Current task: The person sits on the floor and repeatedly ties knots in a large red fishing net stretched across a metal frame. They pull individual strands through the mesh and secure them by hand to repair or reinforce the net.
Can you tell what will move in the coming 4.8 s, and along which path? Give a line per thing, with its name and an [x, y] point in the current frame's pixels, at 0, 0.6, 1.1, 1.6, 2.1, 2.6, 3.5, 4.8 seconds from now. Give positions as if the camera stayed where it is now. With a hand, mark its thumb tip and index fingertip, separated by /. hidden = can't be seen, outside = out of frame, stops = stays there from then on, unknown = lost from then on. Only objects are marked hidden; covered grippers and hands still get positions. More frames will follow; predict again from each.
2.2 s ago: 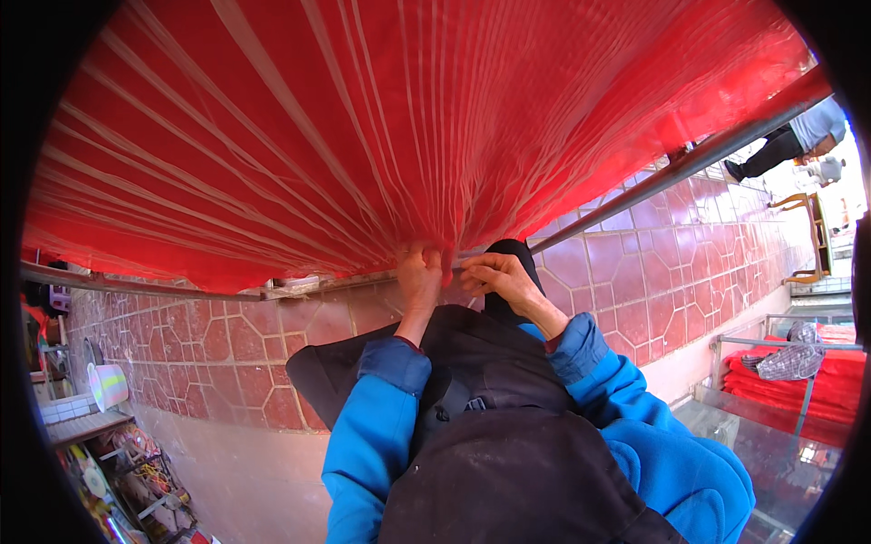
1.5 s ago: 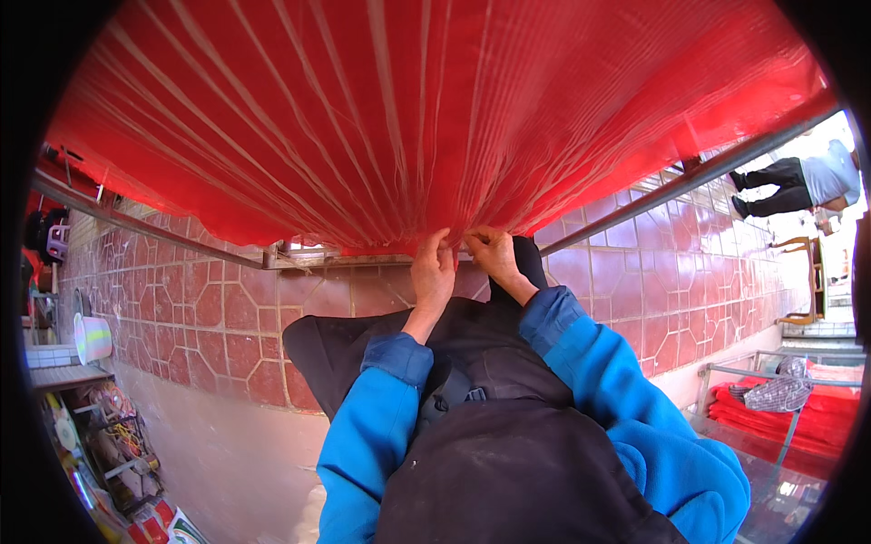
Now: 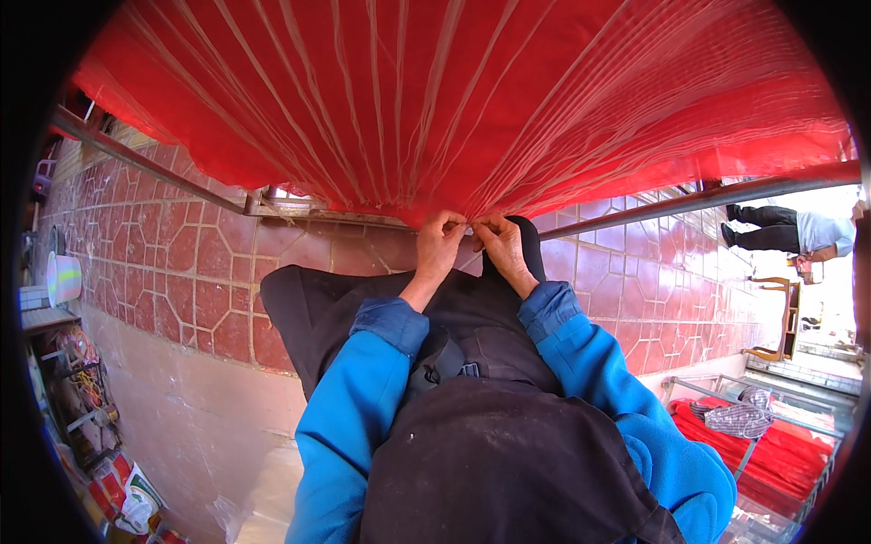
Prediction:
thin pale net strand bundle: [524, 122] [518, 127] [551, 119] [568, 102] [493, 67] [538, 145] [608, 86] outside
left hand: [462, 224]/[460, 222] [449, 258]/[447, 254] [446, 294]/[447, 289] [463, 256]/[463, 226] [418, 224]/[417, 220] [439, 252]/[460, 252] [418, 304]/[425, 299] [418, 277]/[426, 276]
right hand: [475, 224]/[470, 225] [464, 238]/[455, 232] [487, 231]/[468, 228] [498, 244]/[482, 241] [493, 247]/[478, 245] [473, 282]/[459, 279] [659, 133]/[605, 67] unknown

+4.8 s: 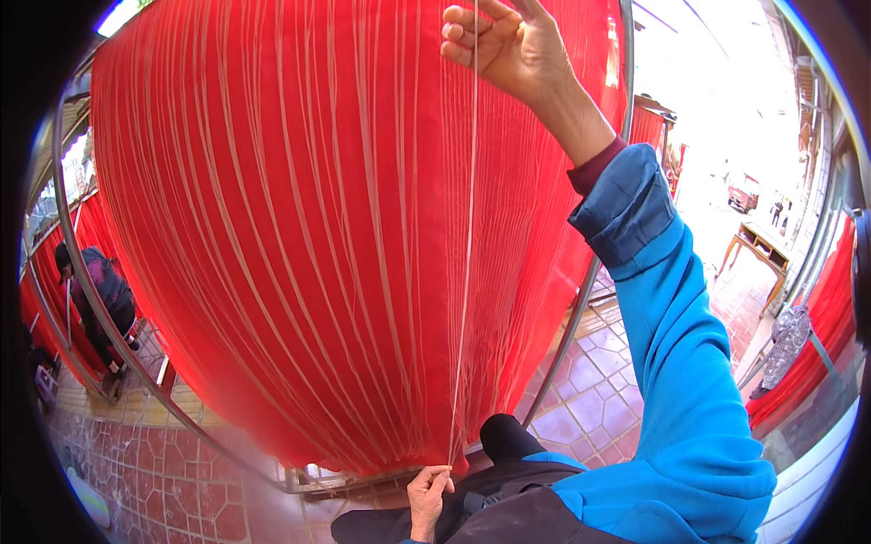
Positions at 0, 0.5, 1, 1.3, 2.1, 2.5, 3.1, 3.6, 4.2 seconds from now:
thin pale net strand bundle: [470, 231] [464, 221] [456, 287] [433, 362] [410, 365] [413, 359] stops
left hand: [445, 472]/[450, 470] [446, 468]/[449, 465] [436, 472]/[436, 466] [426, 476]/[427, 472] [411, 494]/[411, 495] [404, 486]/[389, 480] [455, 433]/[453, 432] [452, 438]/[453, 437] [443, 456]/[443, 455]
right hand: outside outside [476, 110]/[440, 115] [433, 338]/[417, 342] [453, 457]/[445, 453] [454, 433]/[461, 428] [457, 439]/[456, 439] [457, 437]/[455, 439] [460, 428]/[457, 431]

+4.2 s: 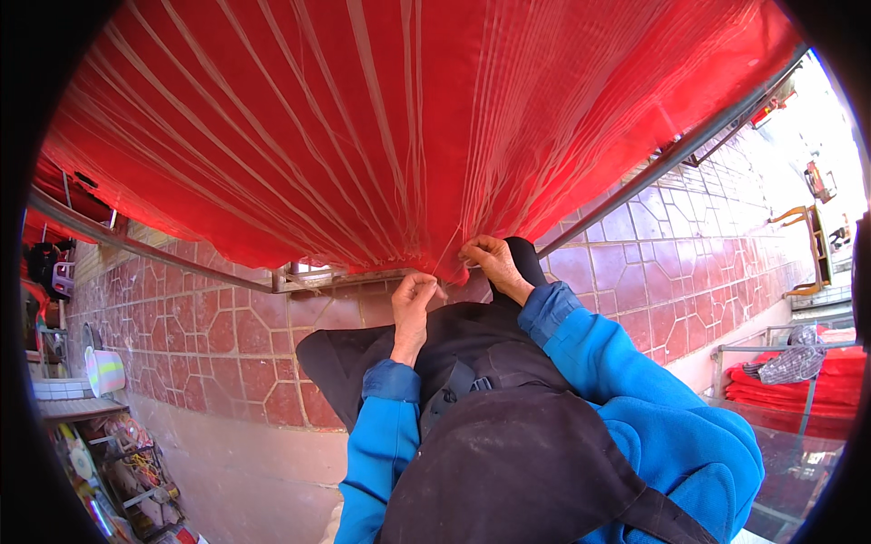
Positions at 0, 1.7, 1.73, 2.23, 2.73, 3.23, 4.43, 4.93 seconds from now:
thin pale net strand bundle: [471, 156] [513, 89] [514, 90] [553, 44] [521, 3] outside outside outside
left hand: [434, 283]/[434, 280] [428, 318]/[430, 316] [428, 317]/[430, 315] [425, 313]/[427, 312] [428, 311]/[430, 309] [431, 298]/[431, 295] [443, 288]/[445, 289] [441, 287]/[440, 287]
right hand: [465, 248]/[461, 250] [504, 198]/[426, 180] [504, 187]/[431, 169] outside unknown

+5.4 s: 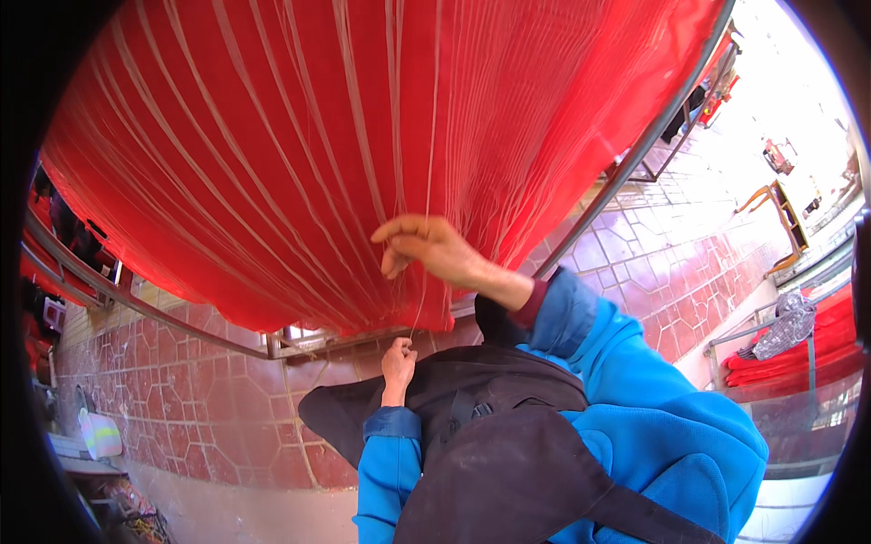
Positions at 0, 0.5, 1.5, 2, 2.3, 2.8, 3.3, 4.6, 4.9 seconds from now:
thin pale net strand bundle: [430, 184] [395, 199] [395, 199] [395, 199] hidden hidden hidden hidden hidden
thin pale net strand bundle: hidden hidden [422, 204] [442, 202] [453, 175] [477, 113] [455, 129] [459, 175] [455, 154]
left hand: [414, 352]/[408, 343] [397, 360]/[387, 345] [444, 297]/[440, 297] [440, 324]/[439, 321] [438, 328]/[436, 327] [441, 336]/[438, 335] [436, 346]/[434, 343] [425, 365]/[423, 365] [424, 365]/[422, 364]
right hand: [393, 238]/[373, 239] [410, 289]/[407, 274] [461, 291]/[454, 289] [455, 315]/[446, 315] [445, 326]/[435, 309] [445, 317]/[444, 291] [442, 326]/[427, 310] [506, 210]/[442, 188] [509, 166]/[440, 149]

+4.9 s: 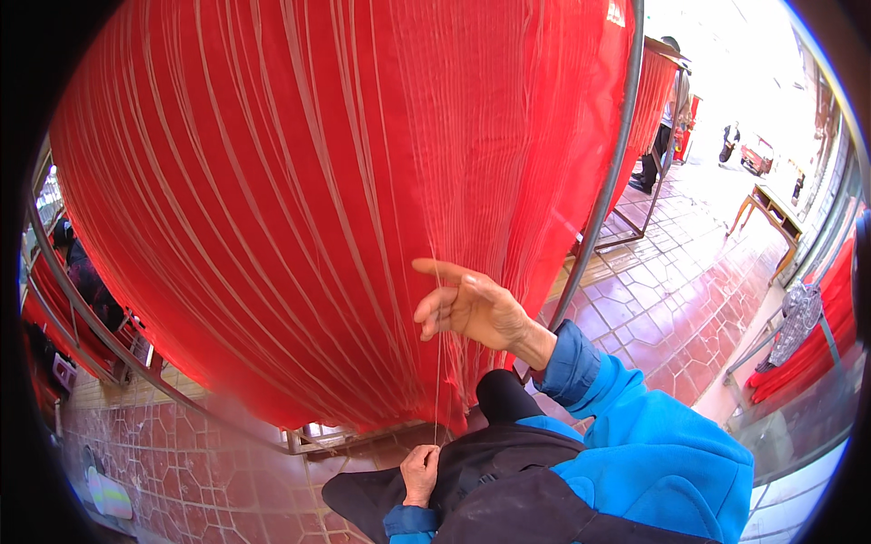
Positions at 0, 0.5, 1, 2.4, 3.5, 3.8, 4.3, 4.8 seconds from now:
thin pale net strand bundle: [437, 265] [425, 230] [435, 207] [456, 165] [431, 291] [395, 318] [392, 309] [377, 277]
left hand: [436, 450]/[434, 449] [434, 448]/[432, 446] [436, 446]/[435, 447] [466, 431]/[465, 432] [441, 411]/[439, 414] [435, 413]/[424, 402] [438, 365]/[424, 354] [444, 398]/[441, 397]
right hand: [469, 275]/[417, 269] [468, 205]/[398, 205] [457, 116]/[394, 124] outside [426, 310]/[412, 310] [418, 345]/[411, 342] [413, 336]/[405, 334] [460, 361]/[451, 359]

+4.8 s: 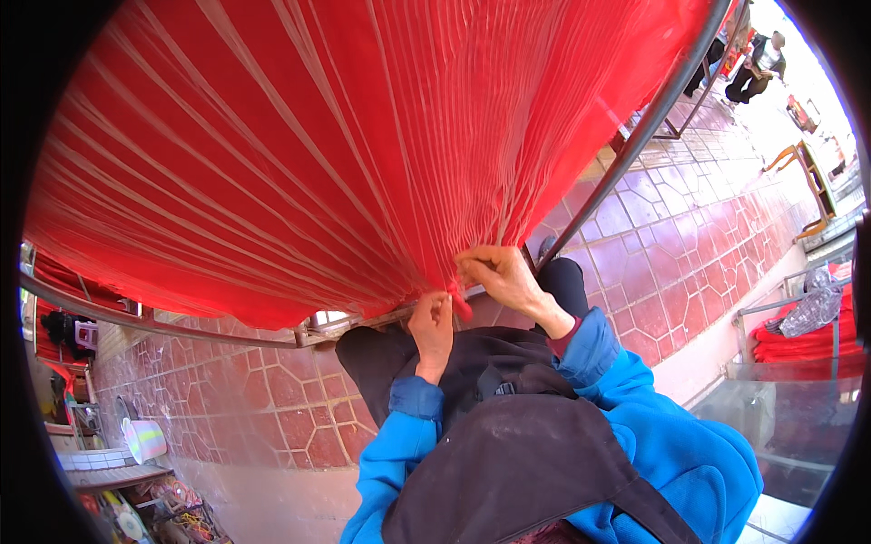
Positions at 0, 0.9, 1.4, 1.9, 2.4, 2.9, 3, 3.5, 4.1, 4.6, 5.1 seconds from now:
thin pale net strand bundle: hidden [433, 171] [439, 170] [450, 167] [448, 174] [456, 169] [458, 163] [477, 155] [480, 127] [496, 110] [500, 79]
left hand: [447, 299]/[443, 297] [446, 313]/[442, 311] [447, 310]/[442, 309] [457, 326]/[452, 326] [459, 342]/[454, 342] [465, 346]/[461, 347] [468, 347]/[463, 347] [475, 346]/[471, 346] [487, 345]/[482, 344] stops
right hand: [466, 264]/[456, 260] [458, 309]/[451, 305] [458, 302]/[450, 301] [460, 299]/[443, 278] [464, 301]/[437, 279] [473, 281]/[440, 258] [480, 268]/[442, 243] [511, 226]/[456, 215] [535, 85]/[429, 72] outside unknown

